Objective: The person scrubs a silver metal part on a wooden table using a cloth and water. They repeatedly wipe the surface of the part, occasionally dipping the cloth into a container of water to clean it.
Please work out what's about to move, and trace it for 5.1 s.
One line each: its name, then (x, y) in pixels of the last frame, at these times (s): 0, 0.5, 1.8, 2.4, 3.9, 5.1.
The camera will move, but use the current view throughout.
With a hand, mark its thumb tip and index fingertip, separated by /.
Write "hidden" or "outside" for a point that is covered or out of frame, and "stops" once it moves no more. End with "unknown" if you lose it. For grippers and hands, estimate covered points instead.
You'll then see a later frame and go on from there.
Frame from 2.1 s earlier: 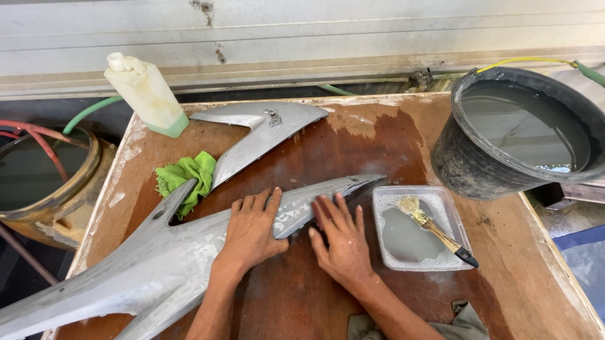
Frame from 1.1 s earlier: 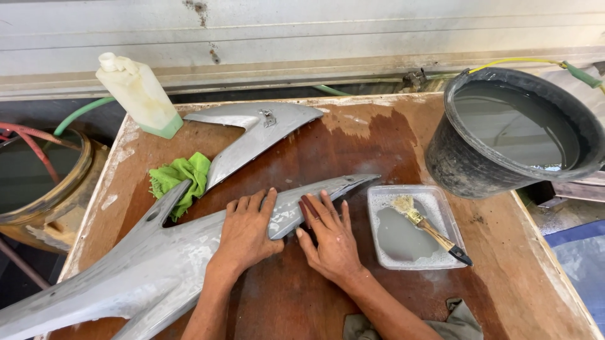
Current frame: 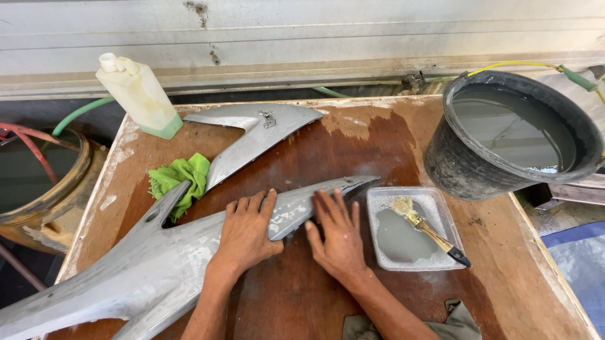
maroon scouring pad: (320, 202) (314, 206) (312, 211) (301, 212) (296, 208) (295, 209)
right hand: (309, 223)/(315, 199) (304, 229)/(310, 199) (308, 237)/(307, 205) (306, 244)/(298, 207) (303, 241)/(294, 203) (300, 243)/(291, 203)

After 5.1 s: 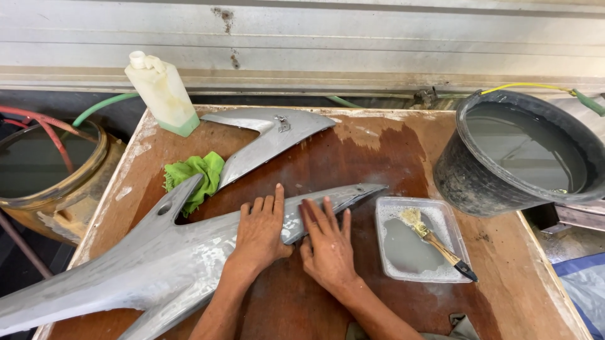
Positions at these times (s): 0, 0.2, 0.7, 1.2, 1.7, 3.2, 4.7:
maroon scouring pad: (307, 211) (302, 213) (320, 211) (330, 209) (329, 210) (406, 241) (319, 217)
left hand: (288, 251)/(276, 186) (288, 252)/(277, 186) (286, 249)/(284, 193) (286, 249)/(286, 195) (286, 249)/(286, 194) (406, 262)/(391, 251) (296, 236)/(290, 193)
right hand: (311, 244)/(304, 205) (313, 245)/(299, 204) (325, 243)/(318, 201) (331, 242)/(328, 203) (331, 241)/(329, 203) (412, 248)/(406, 240) (319, 234)/(315, 213)

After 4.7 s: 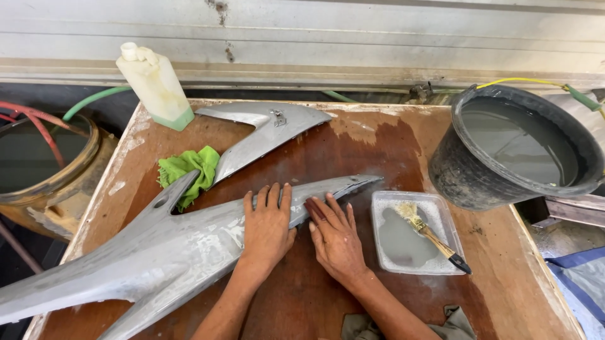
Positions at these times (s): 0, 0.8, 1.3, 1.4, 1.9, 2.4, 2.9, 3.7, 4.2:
maroon scouring pad: (313, 209) (310, 206) (300, 209) (310, 205) (339, 195) (345, 191) (342, 193) (348, 190) (332, 198)
right hand: (313, 226)/(309, 205) (311, 226)/(307, 201) (302, 232)/(297, 207) (310, 226)/(308, 200) (334, 209)/(333, 192) (339, 208)/(341, 186) (336, 208)/(336, 188) (342, 204)/(345, 183) (329, 213)/(327, 195)

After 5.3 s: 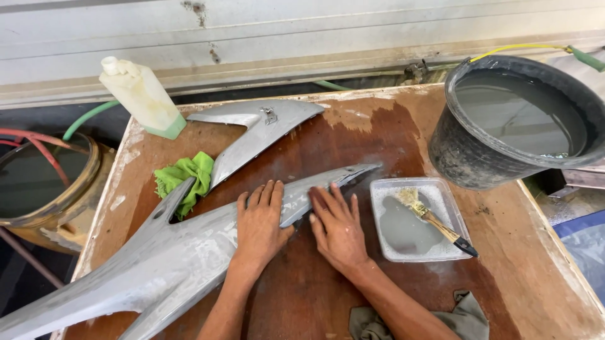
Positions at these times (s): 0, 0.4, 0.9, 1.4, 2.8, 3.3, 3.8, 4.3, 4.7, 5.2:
maroon scouring pad: (317, 198) (299, 211) (311, 200) (304, 206) (291, 210) (307, 202) (300, 205) (287, 211) (289, 209) (296, 215)
left hand: (289, 228)/(278, 183) (283, 232)/(277, 183) (274, 251)/(266, 185) (279, 245)/(261, 190) (278, 246)/(264, 189) (278, 246)/(264, 189) (279, 247)/(265, 189) (279, 249)/(265, 189) (275, 249)/(267, 188) (283, 248)/(266, 188)
right hand: (313, 217)/(310, 195) (297, 232)/(291, 210) (309, 218)/(306, 196) (300, 228)/(299, 201) (289, 235)/(286, 207) (300, 226)/(301, 199) (293, 232)/(294, 204) (283, 240)/(280, 209) (286, 236)/(284, 208) (294, 243)/(294, 213)

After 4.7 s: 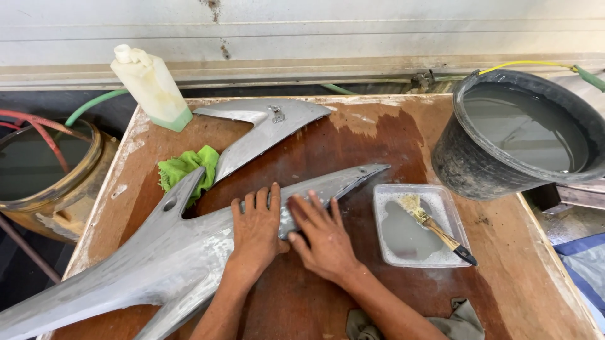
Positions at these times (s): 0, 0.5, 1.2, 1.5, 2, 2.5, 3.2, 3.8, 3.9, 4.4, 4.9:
maroon scouring pad: (296, 207) (303, 213) (325, 202) (332, 200) (323, 205) (322, 204) (326, 200) (324, 200) (315, 206) stops
right hand: (292, 234)/(290, 206) (300, 241)/(300, 211) (320, 226)/(320, 202) (326, 221)/(325, 197) (321, 220)/(315, 201) (320, 218)/(314, 200) (322, 213)/(319, 194) (321, 214)/(317, 194) (313, 223)/(308, 204) (312, 220)/(308, 202) (310, 222)/(304, 201)

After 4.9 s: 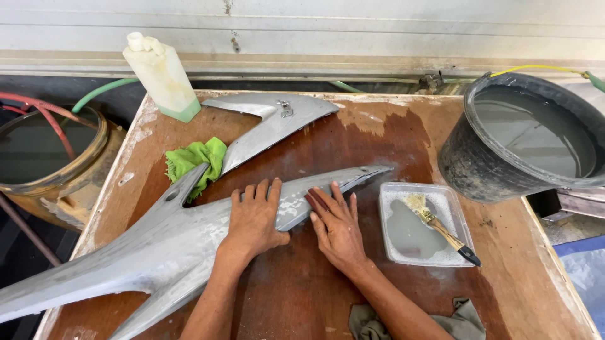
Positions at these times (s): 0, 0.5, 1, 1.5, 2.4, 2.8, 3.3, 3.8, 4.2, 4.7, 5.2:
maroon scouring pad: (317, 199) (309, 203) (305, 207) (309, 204) (315, 199) (318, 197) (307, 203) (308, 202) (312, 203) (325, 197) (335, 190)
right hand: (313, 216)/(308, 195) (308, 220)/(302, 199) (303, 225)/(298, 203) (306, 221)/(302, 201) (313, 217)/(309, 195) (316, 214)/(311, 191) (305, 223)/(299, 201) (306, 222)/(301, 200) (310, 220)/(306, 200) (321, 214)/(317, 194) (330, 206)/(329, 185)

